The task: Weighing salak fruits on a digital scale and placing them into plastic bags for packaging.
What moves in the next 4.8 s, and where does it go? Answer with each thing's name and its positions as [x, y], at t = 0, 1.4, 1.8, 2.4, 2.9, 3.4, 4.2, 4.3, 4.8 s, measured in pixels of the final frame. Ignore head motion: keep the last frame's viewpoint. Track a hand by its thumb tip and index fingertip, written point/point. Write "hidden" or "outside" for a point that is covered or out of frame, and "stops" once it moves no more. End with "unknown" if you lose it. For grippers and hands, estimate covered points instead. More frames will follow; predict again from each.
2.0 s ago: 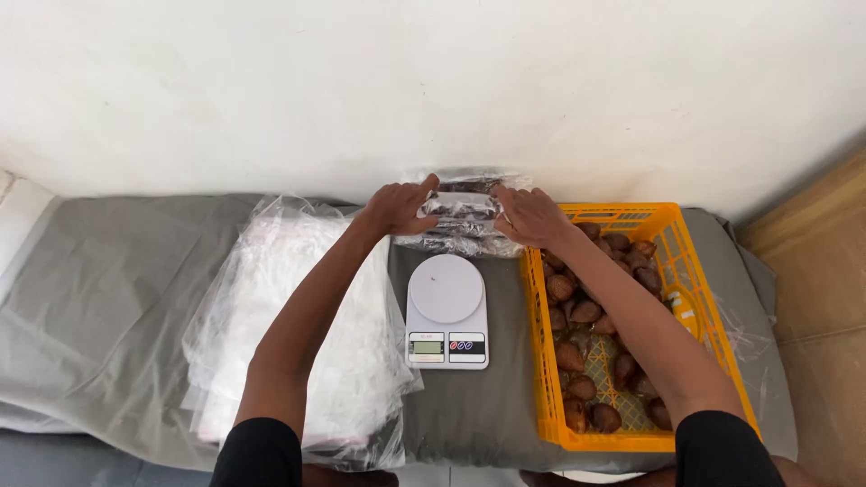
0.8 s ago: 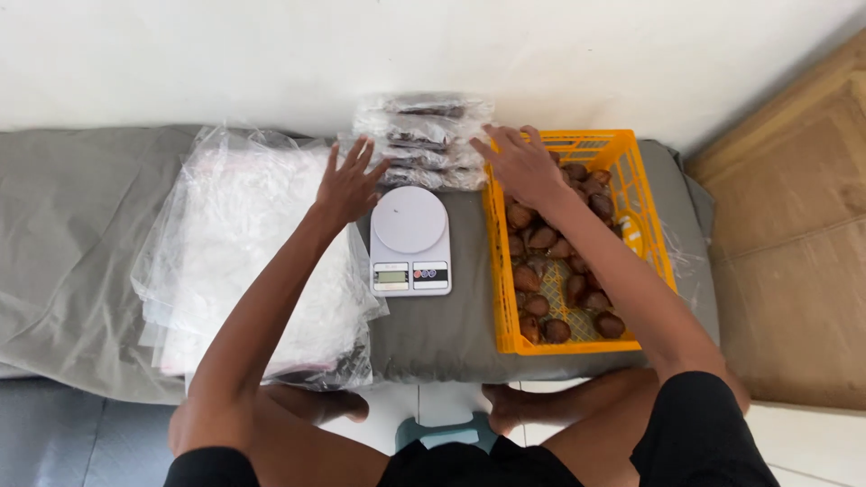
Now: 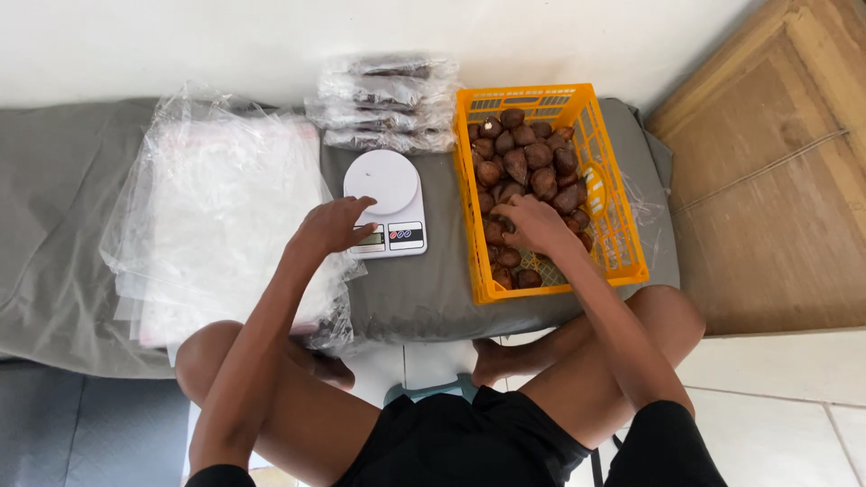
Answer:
plump brown salak fruit: [495, 233] [463, 198] [403, 207] [340, 163] [370, 166] stops
left hand: [371, 226]/[373, 205] [416, 216]/[418, 179] [404, 226]/[399, 184] [353, 173]/[330, 153] [378, 176]/[359, 157] [376, 183]/[361, 155] [380, 226]/[378, 202] [376, 230]/[372, 204] [366, 231]/[360, 206]
right hand: [503, 237]/[498, 214] [473, 209]/[459, 181] [412, 226]/[402, 185] [497, 236]/[496, 213] [551, 222]/[552, 202] [599, 193]/[602, 178] [558, 235]/[569, 214] [558, 236]/[568, 213] [568, 232]/[576, 224]

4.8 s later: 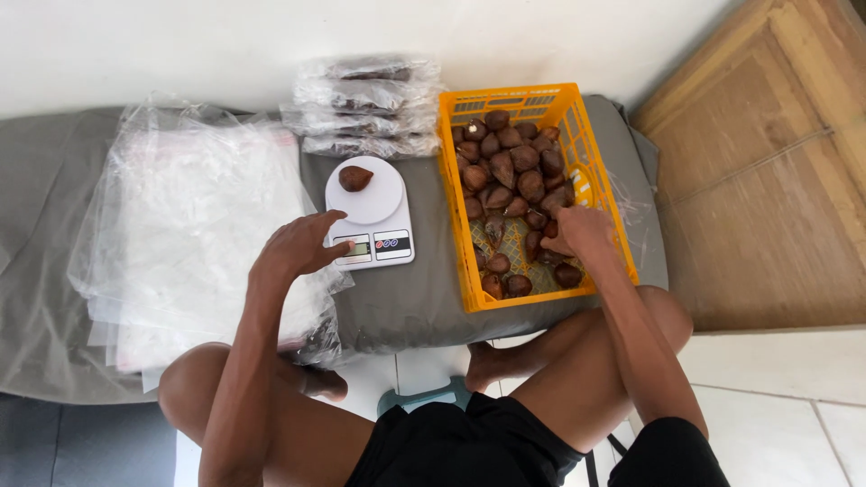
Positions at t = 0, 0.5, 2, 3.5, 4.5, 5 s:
pointed dark brown salak fruit: [553, 227] [529, 209] [414, 186] [380, 177] stops
teardrop brown salak fruit: [572, 247] [572, 247] [572, 247] [572, 247] [568, 253] [554, 224]
left hand: [351, 244]/[345, 217] [388, 216]/[391, 179] [419, 204]/[401, 173] [394, 188]/[376, 151] [359, 203]/[346, 192] [386, 215]/[382, 192]
right hand: [558, 235]/[565, 227] [544, 210]/[532, 193] [516, 215]/[495, 200] [570, 233]/[571, 224] [571, 242]/[576, 246] [557, 230]/[563, 215]

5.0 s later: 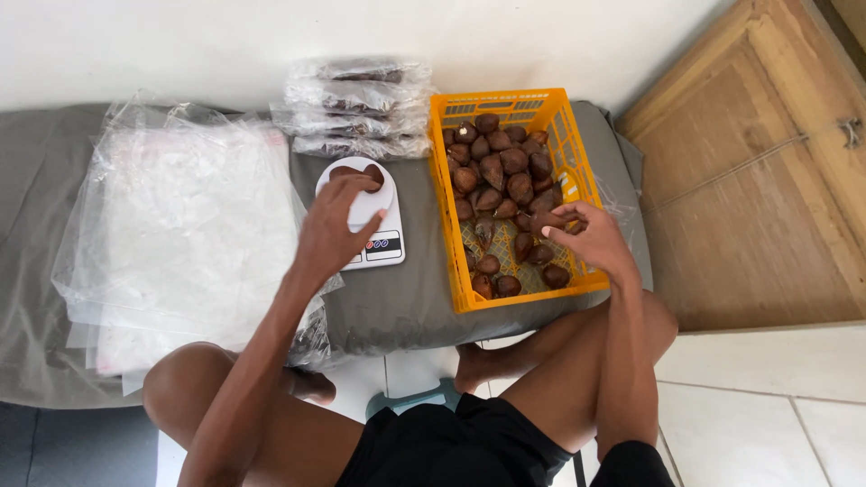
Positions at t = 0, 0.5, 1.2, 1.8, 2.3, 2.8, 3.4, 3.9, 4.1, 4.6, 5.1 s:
teardrop brown salak fruit: [547, 223] [439, 238] [347, 203] [352, 199] [345, 203] stops
clear plastic bag: hidden hidden hidden hidden [203, 246] [203, 246] [210, 257] [300, 285] [306, 305] [294, 286] [292, 280]
left hand: [381, 212]/[377, 189] [441, 265]/[434, 219] [351, 218]/[348, 191] [345, 214]/[344, 190] [341, 243]/[328, 219] [232, 291]/[201, 278] [277, 281]/[273, 256] [321, 291]/[318, 287] [192, 215]/[140, 195] [227, 225]/[226, 225] [214, 218]/[213, 206]
right hand: [549, 228]/[555, 214] [456, 242]/[450, 234] [451, 245]/[447, 231] [458, 246]/[452, 234] [466, 248]/[461, 236] [457, 251]/[455, 238] [353, 293]/[357, 278] [334, 244]/[342, 245] [337, 264]/[329, 258] [355, 243]/[389, 208] [380, 230]/[391, 228]

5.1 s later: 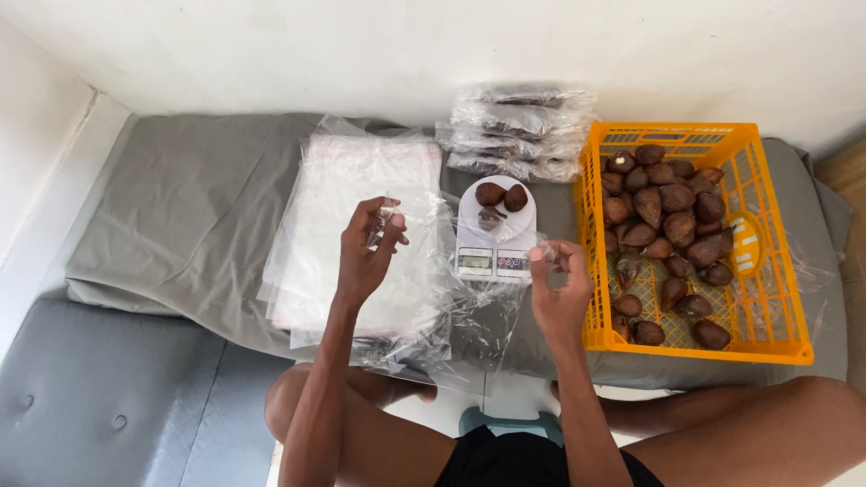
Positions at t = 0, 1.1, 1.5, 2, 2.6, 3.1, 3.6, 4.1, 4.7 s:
clear plastic bag: [447, 281] [446, 299] [445, 300] [448, 294] [446, 306] [447, 314] [509, 316] [403, 241] [406, 219]
left hand: [398, 217]/[396, 207] [405, 215]/[415, 218] [404, 216]/[413, 224] [404, 213]/[412, 222] [453, 252]/[456, 250] [470, 273]/[466, 263] [369, 208]/[431, 231] [379, 220]/[400, 243] [314, 206]/[291, 193]
right hand: [534, 249]/[544, 250] [532, 262]/[531, 255] [535, 268]/[534, 268] [541, 271]/[536, 266] [500, 283]/[494, 262] [494, 285]/[493, 273] [527, 289]/[529, 285] [421, 232]/[431, 230] [524, 286]/[521, 267]

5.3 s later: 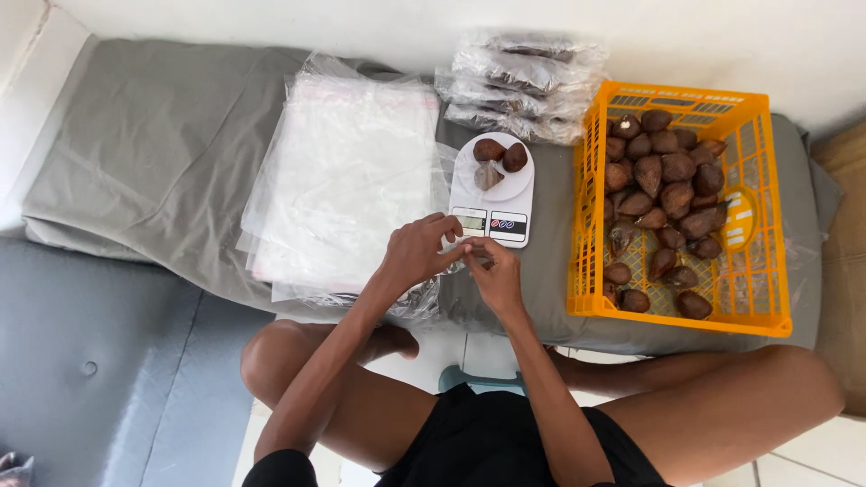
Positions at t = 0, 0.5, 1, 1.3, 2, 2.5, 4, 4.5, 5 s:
clear plastic bag: [406, 216] [412, 213] [418, 207] [425, 205] [423, 212] [429, 214] [504, 235] [522, 288] [500, 240]
left hand: [467, 249]/[458, 237] [449, 229]/[445, 227] [447, 227]/[444, 229] [445, 225]/[444, 226] [462, 242]/[459, 245] [483, 245]/[471, 245] [483, 265]/[488, 252] [423, 166]/[416, 176] [371, 146]/[385, 157]
right hand: [465, 246]/[462, 244] [478, 241]/[474, 242] [484, 232]/[505, 226] [510, 224]/[536, 232] [489, 238]/[510, 232] [483, 238]/[483, 235] [547, 234]/[566, 205] [577, 281]/[571, 262] [651, 233]/[648, 232]

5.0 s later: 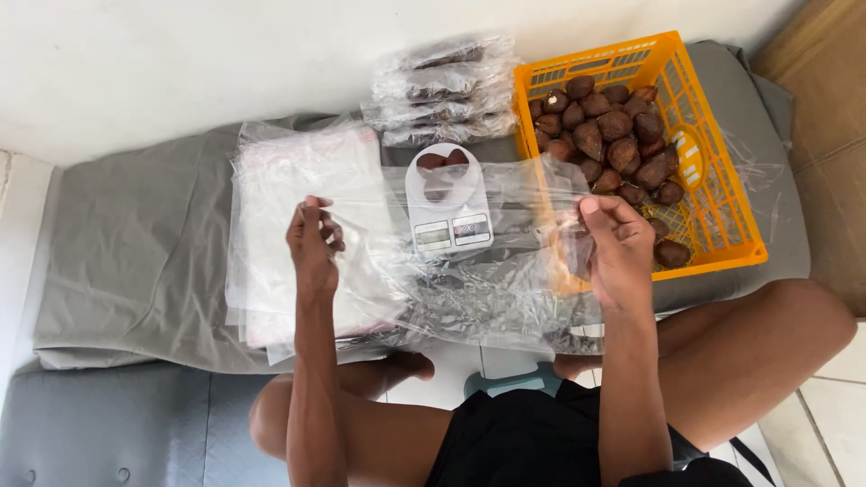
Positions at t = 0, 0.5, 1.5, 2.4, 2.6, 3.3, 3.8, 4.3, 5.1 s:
clear plastic bag: [453, 250] [435, 244] [407, 200] [437, 334] [438, 326] [443, 286] [387, 275] [331, 257] [341, 250]
left hand: [310, 198]/[328, 204] [280, 210]/[312, 208] [275, 211]/[296, 210] [395, 306]/[410, 278] [384, 302]/[389, 254] [330, 227]/[345, 219] [258, 226]/[282, 221] [191, 235]/[212, 230] [425, 292]/[406, 244]
right hand: [590, 202]/[589, 201] [572, 201]/[575, 192] [534, 240]/[532, 218] [476, 236]/[478, 204] [487, 225]/[484, 225] [546, 205]/[537, 214] [482, 277]/[477, 244] [456, 287]/[454, 285] [445, 232]/[439, 229]

